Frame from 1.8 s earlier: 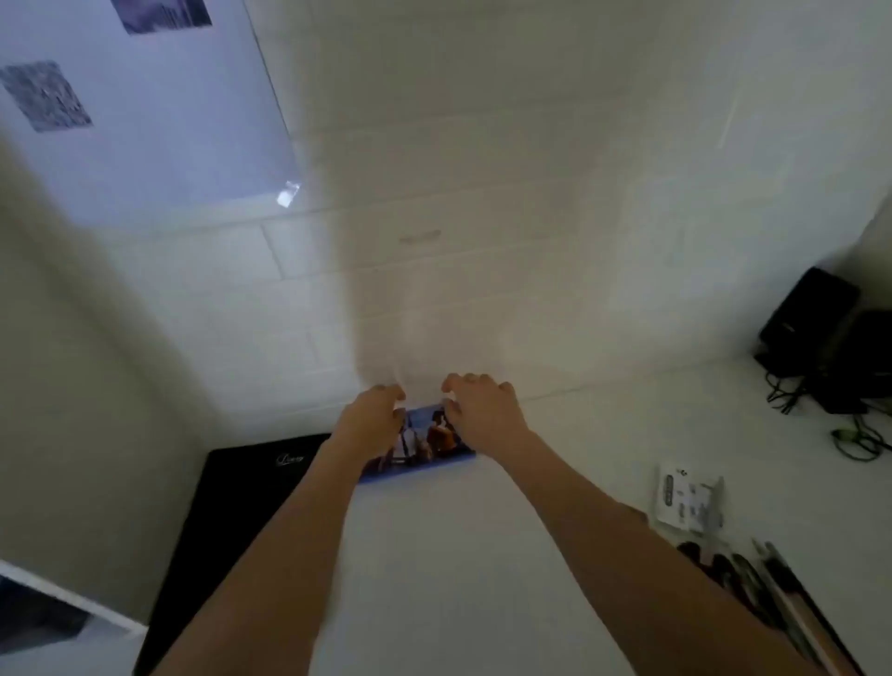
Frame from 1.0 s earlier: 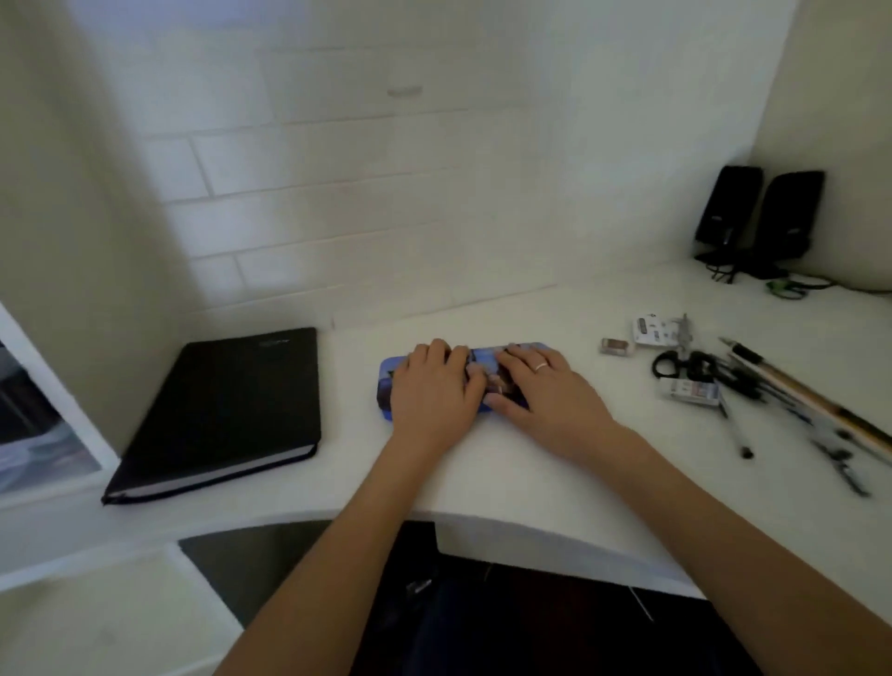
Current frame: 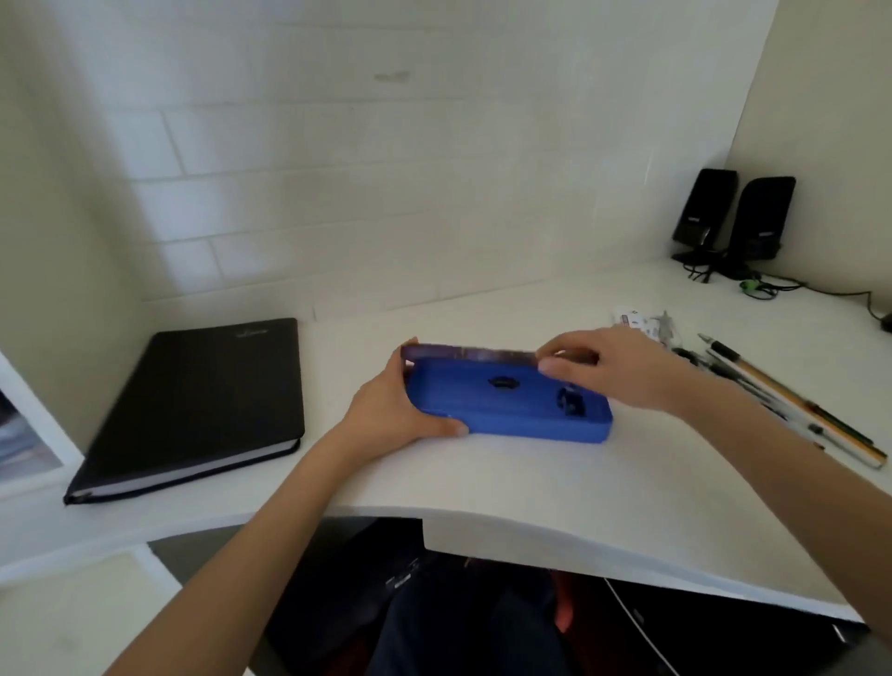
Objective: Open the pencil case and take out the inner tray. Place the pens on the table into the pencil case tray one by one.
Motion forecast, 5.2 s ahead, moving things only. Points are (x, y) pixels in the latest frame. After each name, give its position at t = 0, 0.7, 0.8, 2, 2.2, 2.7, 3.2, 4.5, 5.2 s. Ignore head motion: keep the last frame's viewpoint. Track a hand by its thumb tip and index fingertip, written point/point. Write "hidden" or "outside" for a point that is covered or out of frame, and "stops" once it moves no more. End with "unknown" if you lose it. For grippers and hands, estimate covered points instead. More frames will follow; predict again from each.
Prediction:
blue hinged pencil case: (505, 394) (503, 364) (510, 355) (521, 345) (527, 350) (453, 330) (408, 324) stops
blue inner tray: (509, 393) (509, 393) (508, 378) (509, 336) (589, 289) (577, 303) (528, 407) (529, 419) (527, 417)
left hand: (469, 428)/(425, 342) (476, 407)/(443, 371) (479, 398)/(443, 362) (475, 380)/(446, 327) (460, 387)/(454, 379) (450, 367)/(426, 376) (386, 368)/(378, 371) (503, 439)/(500, 377) (505, 436)/(499, 376)
right hand: (544, 360)/(534, 357) (514, 346)/(503, 343) (508, 388)/(498, 386) (531, 336)/(536, 341) (606, 291)/(610, 299) (572, 294)/(583, 301) (539, 413)/(548, 417) (727, 354)/(723, 349) (705, 364)/(710, 371)

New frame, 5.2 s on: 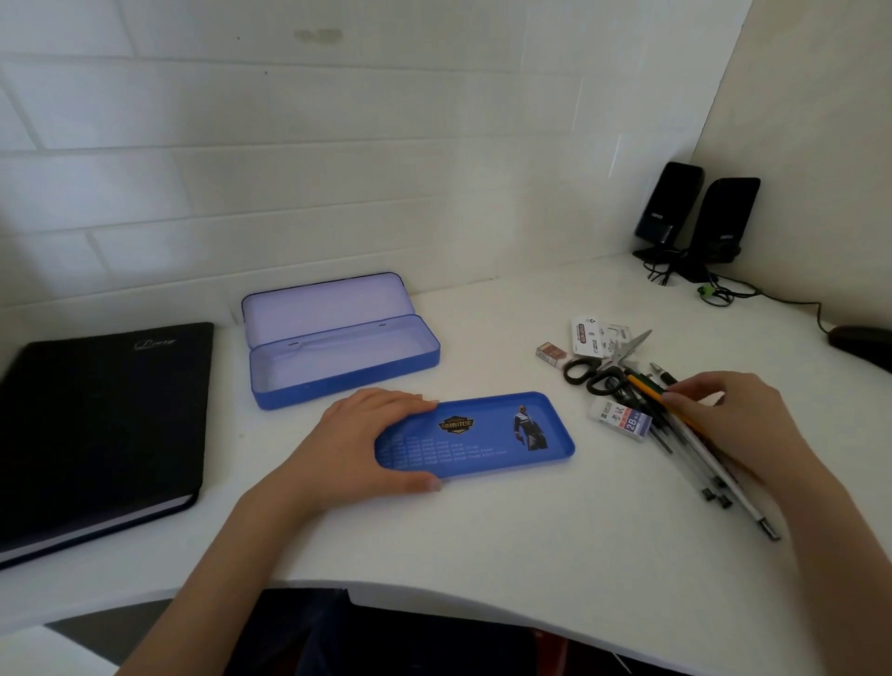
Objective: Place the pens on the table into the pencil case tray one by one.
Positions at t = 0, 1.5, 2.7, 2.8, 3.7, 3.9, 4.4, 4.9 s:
blue inner tray: (474, 436) (457, 440) (491, 421) (489, 421) (485, 423) (484, 422) (491, 420) (492, 420)
black pencil: (697, 411) (438, 409) (473, 389) stops
green pencil: (738, 430) (738, 430) (643, 366) (568, 368) (467, 399) (467, 399) (482, 395) (482, 395)
orange pencil: (669, 403) (669, 403) (669, 403) (669, 403) (669, 403) (669, 403) (669, 403) (715, 436)
left hand: (442, 481)/(441, 401) (379, 414)/(407, 390) (410, 401)/(425, 376) (407, 400)/(423, 376) (418, 406)/(434, 383) stops
right hand: (659, 388)/(664, 393) (462, 404)/(460, 397) (589, 350)/(578, 340) (520, 380)/(501, 368) (487, 388)/(483, 370) (482, 385)/(483, 375) (675, 371)/(688, 374) (659, 394)/(695, 399)

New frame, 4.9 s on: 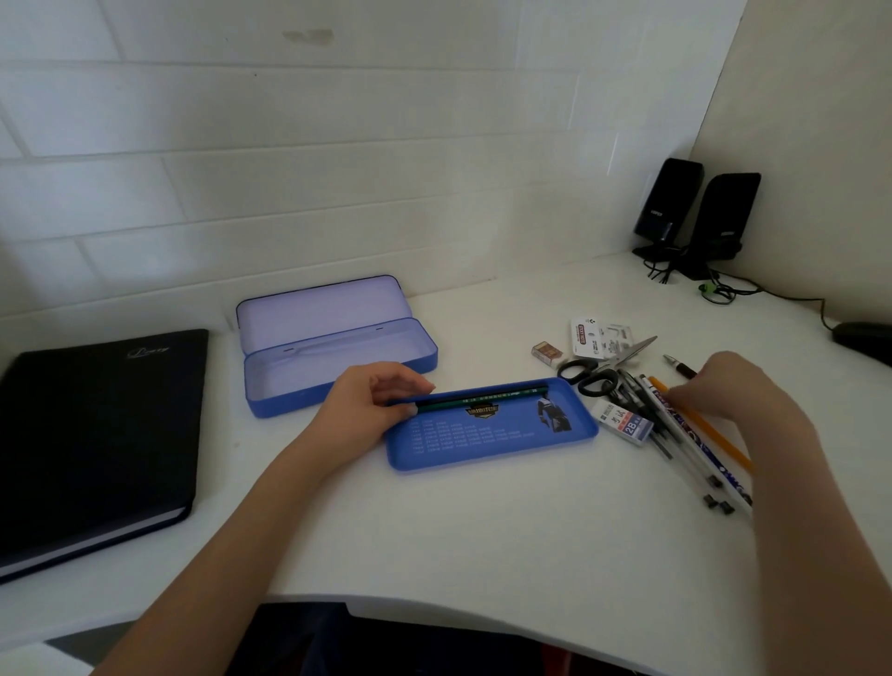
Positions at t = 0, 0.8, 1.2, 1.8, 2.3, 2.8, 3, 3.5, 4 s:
orange pencil: (718, 438) (544, 390) (506, 405) (484, 421) (465, 417) (470, 404) stops
blue and white patterned pencil: (711, 454) (711, 454) (711, 454) (711, 454) (711, 454) (711, 454) (711, 454) (700, 438) (545, 387)
left hand: (410, 410)/(425, 389) (435, 387)/(440, 373) (433, 383)/(420, 379) (434, 383)/(422, 387) (433, 419)/(444, 382) (429, 413)/(435, 384) (429, 414)/(434, 386) (430, 413)/(436, 386) (447, 401)/(449, 381)
right hand: (660, 395)/(697, 400) (485, 380)/(476, 376) (465, 401)/(455, 394) (498, 412)/(502, 413) (473, 412)/(489, 412) (624, 357)/(642, 359) (652, 385)/(669, 383) (641, 388)/(662, 387) (494, 387)/(475, 385)

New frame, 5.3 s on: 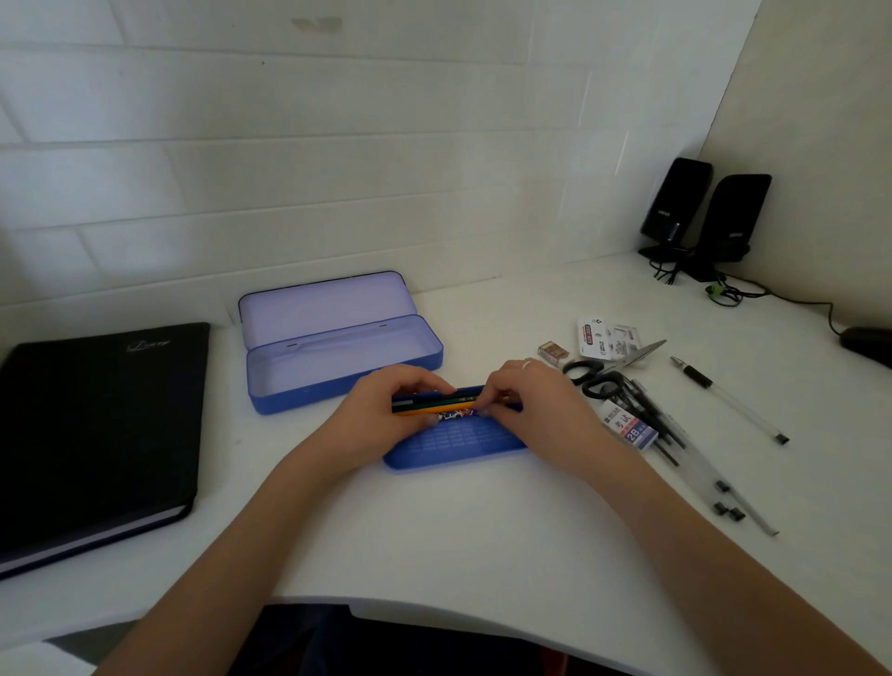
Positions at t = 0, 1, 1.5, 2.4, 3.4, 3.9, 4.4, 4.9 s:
blue and white patterned pencil: (467, 414) (488, 414) stops
white pencil: (714, 471) (700, 454) (677, 414) (496, 421) (485, 417) (492, 423) stops
clear pen with black grip: (729, 401) (729, 401) (729, 401) (729, 401) (729, 401) (729, 401) (709, 389) (696, 381)
left hand: (435, 415)/(451, 387) (443, 417)/(453, 385) (441, 418)/(453, 382) (458, 423)/(456, 372) (442, 422)/(456, 381) (441, 425)/(456, 380) stops
right hand: (486, 403)/(474, 408) (658, 406)/(674, 408) (638, 374)/(657, 378) (461, 431)/(452, 433) (523, 406)/(529, 401) (606, 361)/(609, 362) (650, 387)/(660, 388) (697, 380)/(686, 365)

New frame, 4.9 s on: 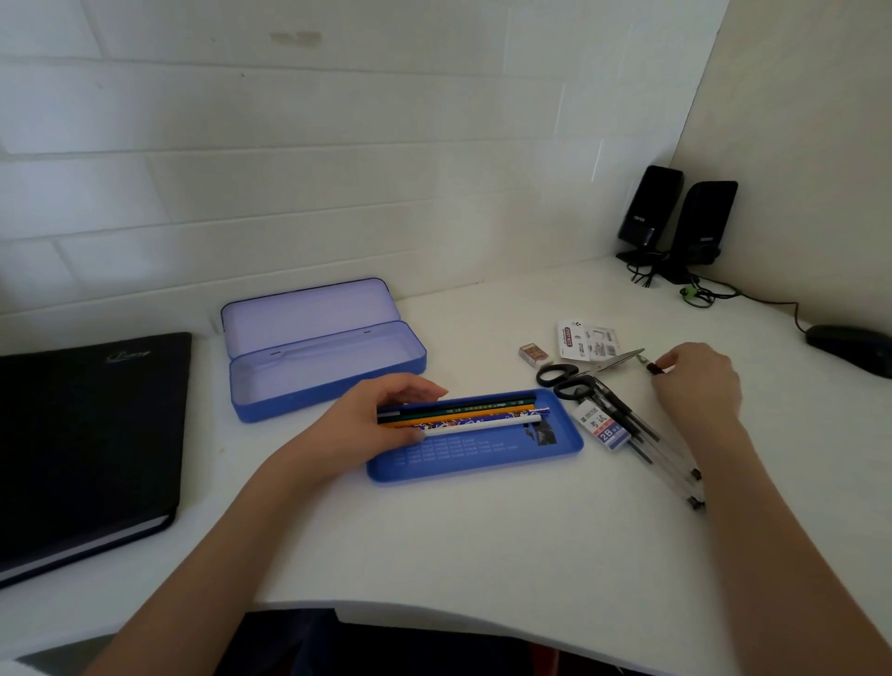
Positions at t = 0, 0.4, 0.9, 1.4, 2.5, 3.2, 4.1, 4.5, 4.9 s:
clear pen with black grip: (669, 379) (539, 366) (439, 437) (457, 440) stops
clear pen with black cap: (649, 431) (649, 431) (649, 431) (649, 431) (593, 404) (472, 432) (428, 450) (432, 450) (444, 448)
left hand: (427, 433)/(444, 392) (426, 432)/(441, 390) (428, 416)/(440, 381) (422, 438)/(444, 392) (423, 440)/(445, 405) (412, 406)/(438, 396) (418, 410)/(442, 394) (422, 413)/(448, 396) (424, 442)/(449, 399)
right hand: (672, 379)/(661, 365) (516, 369)/(497, 355) (434, 442)/(424, 436) (470, 386)/(477, 383) (558, 383)/(554, 377) (464, 437)/(443, 431) (415, 455)/(410, 444) (417, 449)/(423, 443) (447, 402)/(459, 402)

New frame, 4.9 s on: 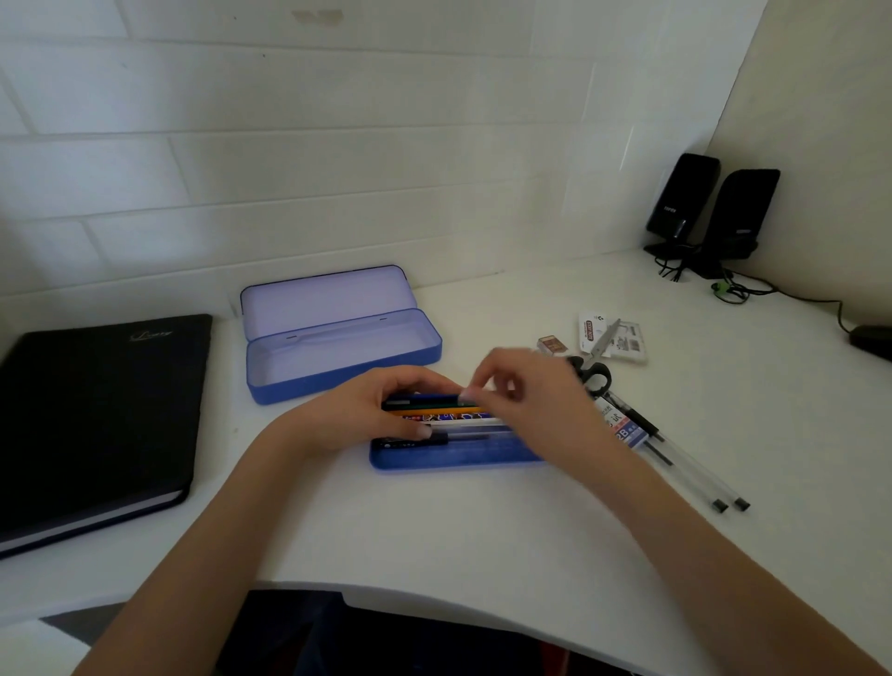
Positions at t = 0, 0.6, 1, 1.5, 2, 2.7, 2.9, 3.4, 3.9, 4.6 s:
clear pen with black cap: (675, 449) (675, 449) (672, 449) (606, 363) (575, 385) (451, 452) (454, 450) (464, 450) stops
clear pen with black cap: (663, 459) (663, 459) (663, 459) (663, 459) (663, 459) (663, 459) (663, 459) (663, 459) (651, 422) (488, 454)
left hand: (437, 431)/(463, 388) (433, 427)/(463, 388) (433, 425)/(462, 388) (432, 426)/(461, 387) (433, 424)/(461, 388) (438, 418)/(462, 386) (438, 452)/(465, 392) (430, 456)/(467, 396) (430, 455)/(467, 395) (429, 448)/(465, 392)
right hand: (460, 391)/(473, 392) (624, 401)/(637, 406) (622, 410)/(627, 424) (581, 369)/(576, 373) (542, 391)/(519, 382) (440, 449)/(435, 444) (432, 444)/(445, 435) (592, 382)/(607, 379) (619, 414)/(619, 409) (482, 456)/(482, 444)

